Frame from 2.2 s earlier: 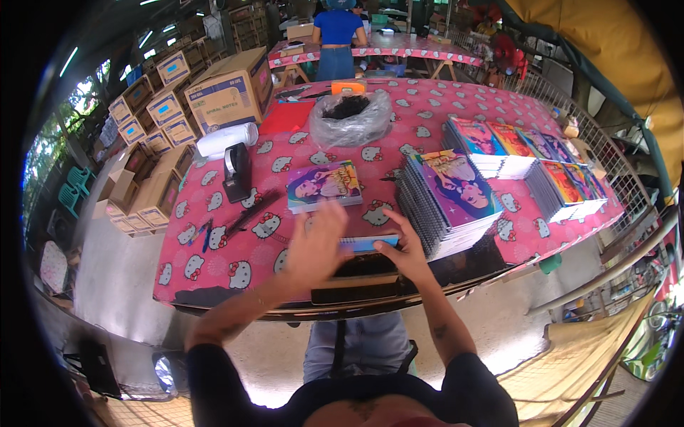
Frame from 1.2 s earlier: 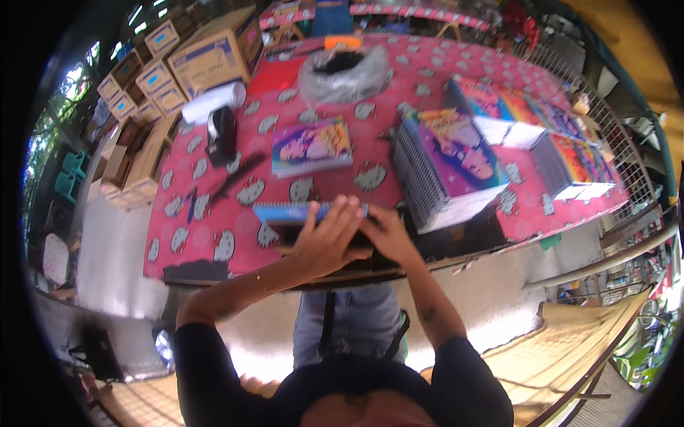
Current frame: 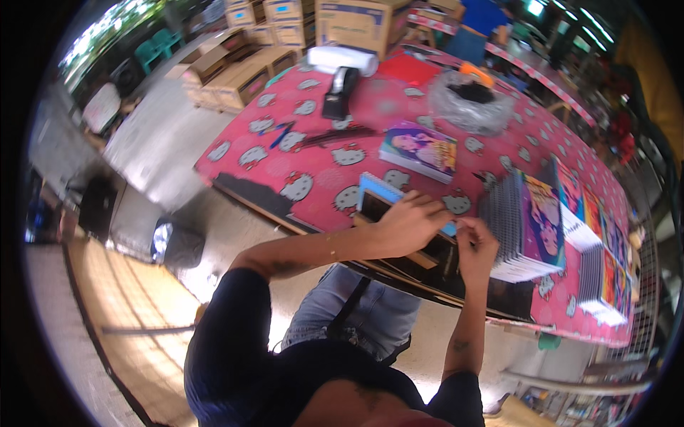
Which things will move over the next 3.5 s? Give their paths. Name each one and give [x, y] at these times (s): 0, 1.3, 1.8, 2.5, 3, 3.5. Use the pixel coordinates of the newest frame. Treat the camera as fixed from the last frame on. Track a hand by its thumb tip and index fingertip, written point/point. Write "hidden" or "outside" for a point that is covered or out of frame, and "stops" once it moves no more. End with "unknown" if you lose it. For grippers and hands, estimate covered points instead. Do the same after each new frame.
purple and blue illustrated notebook: [398, 203] [541, 225] stops
purple and blue illustrated notebook: [420, 148] [420, 148] [419, 145] [441, 205] stops
left hand: [436, 228]/[446, 217] [513, 228]/[528, 228] [397, 155]/[402, 150] [456, 200]/[460, 177] [458, 207]/[460, 182] [457, 208]/[458, 185]
right hand: [455, 228]/[459, 222] [566, 271]/[561, 259] [465, 275]/[473, 262] [447, 232]/[454, 223] stops

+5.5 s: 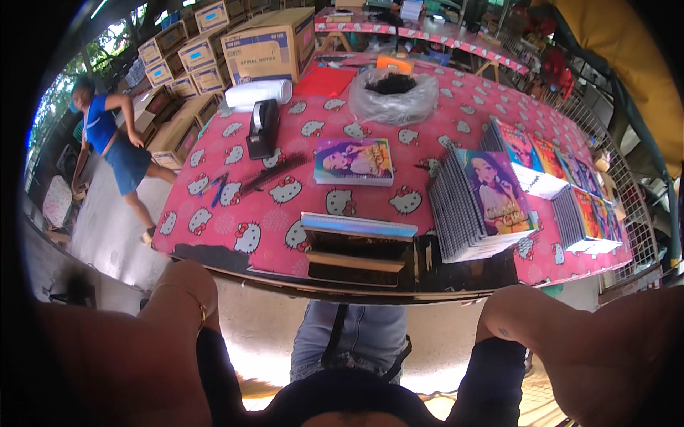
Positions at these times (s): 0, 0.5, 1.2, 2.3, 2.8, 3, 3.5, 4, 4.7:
black spiral coil: hidden hidden hidden [287, 222] [294, 217] [295, 217] [289, 208] [298, 215] [328, 217]

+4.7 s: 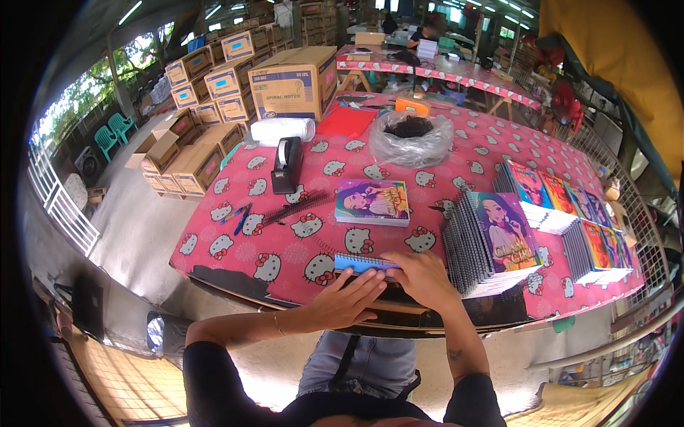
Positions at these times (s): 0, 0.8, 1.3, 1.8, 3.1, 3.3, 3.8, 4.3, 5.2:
purple and blue illustrated notebook: [381, 267] [380, 270] [367, 268] [366, 266] [533, 186] [572, 199] [514, 228] stops
purple and blue illustrated notebook: [372, 200] [372, 200] [372, 200] [372, 200] [372, 200] [372, 200] [372, 200] [384, 197] [402, 256]
black spiral coil: [347, 255] [363, 261] [357, 257] [365, 258] [502, 185] [602, 177] hidden hidden hidden
left hand: [375, 299]/[378, 260] [387, 310]/[398, 273] [397, 286]/[405, 241] [405, 285]/[404, 245] [517, 152]/[513, 145] [562, 176]/[559, 129] [478, 185]/[477, 167] [362, 202]/[367, 194] [392, 252]/[405, 239]
right hand: [390, 271]/[385, 254] [409, 278]/[418, 260] [403, 283]/[401, 273] [399, 281]/[397, 272] [532, 264]/[554, 243] [541, 255]/[559, 235] [482, 261]/[497, 240] [457, 280]/[473, 256] [414, 285]/[418, 273]

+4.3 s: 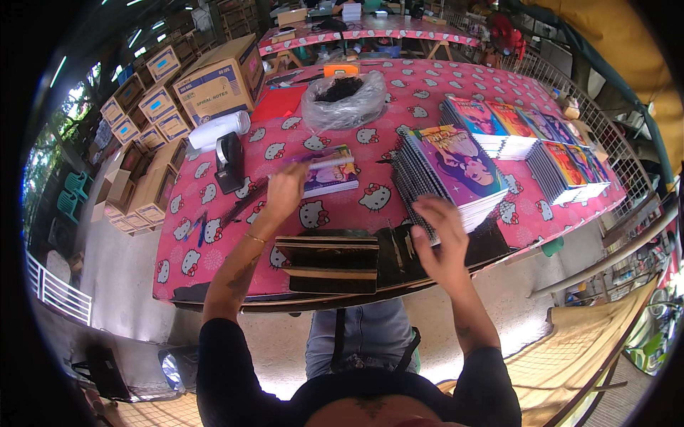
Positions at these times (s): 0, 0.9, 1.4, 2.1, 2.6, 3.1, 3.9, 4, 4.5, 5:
purple and blue illustrated notebook: [324, 165] [346, 220] [359, 223] [341, 242] [345, 240] [343, 237] [331, 236] [331, 237] [337, 234] [337, 234]
black spiral coil: hidden hidden hidden hidden hidden [286, 247] [269, 250] [271, 249] [271, 232] [270, 234]
left hand: [303, 178]/[306, 168] [329, 219]/[338, 201] [339, 217]/[346, 202] [278, 226]/[282, 221] [262, 196]/[259, 188] [291, 259]/[297, 262] [279, 246]/[275, 237] [280, 244]/[275, 231] [301, 240]/[287, 210] [299, 245]/[291, 227]
right hand: [412, 229]/[422, 200] [375, 245]/[375, 232] [382, 246]/[382, 232] [369, 250]/[377, 229] [372, 248]/[379, 228] [372, 244]/[379, 226] [300, 235]/[300, 230] [301, 235]/[301, 231] [314, 235]/[312, 227] [314, 236]/[313, 231]

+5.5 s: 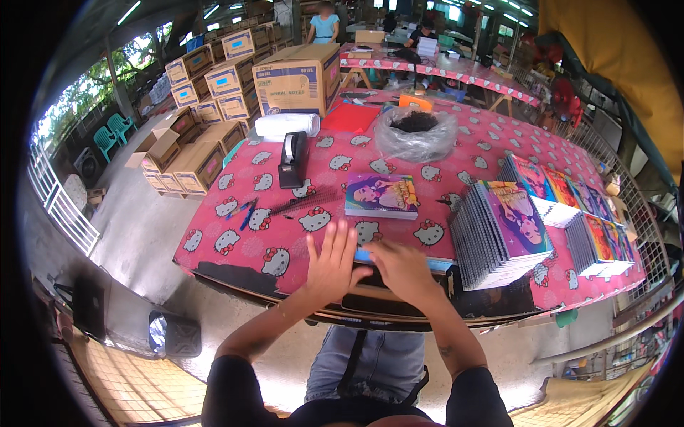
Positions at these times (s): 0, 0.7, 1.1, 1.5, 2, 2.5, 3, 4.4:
purple and blue illustrated notebook: [400, 259] [392, 262] [388, 260] [392, 265] [389, 266] [374, 260] [369, 257] [480, 198]
black spiral coil: [326, 243] [333, 247] [351, 244] [357, 251] [348, 252] [353, 248] [371, 249] hidden
left hand: [369, 271]/[349, 232] [376, 308]/[377, 269] [383, 275]/[376, 230] [386, 278]/[387, 248] [393, 284]/[390, 239] [401, 271]/[395, 224] [414, 284]/[412, 238] [426, 195]/[428, 171]
right hand: [372, 256]/[370, 247] [395, 264]/[392, 247] [389, 270]/[390, 240] [410, 270]/[416, 260] [401, 272]/[405, 262] [402, 273]/[401, 261] [402, 275]/[401, 259] [556, 255]/[562, 245]

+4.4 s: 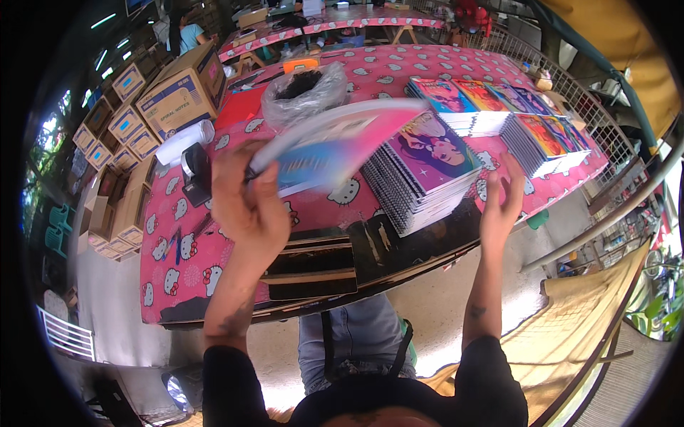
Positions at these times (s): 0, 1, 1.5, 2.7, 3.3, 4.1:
purple and blue illustrated notebook: [333, 147] [433, 146] [433, 146] [433, 146] [424, 144] [425, 144]
purple and blue illustrated notebook: hidden [289, 167] [299, 188] [307, 246] [307, 246] [298, 241]
left hand: [280, 168]/[270, 142] [294, 194]/[294, 181] [285, 174]/[295, 149] [245, 161]/[239, 135] [396, 105]/[378, 115] [235, 197]/[229, 192]
right hand: [493, 172]/[496, 158] [368, 413]/[355, 416] [385, 218]/[414, 181] [408, 233]/[425, 205] [432, 167]/[428, 157] [332, 243]/[334, 226]

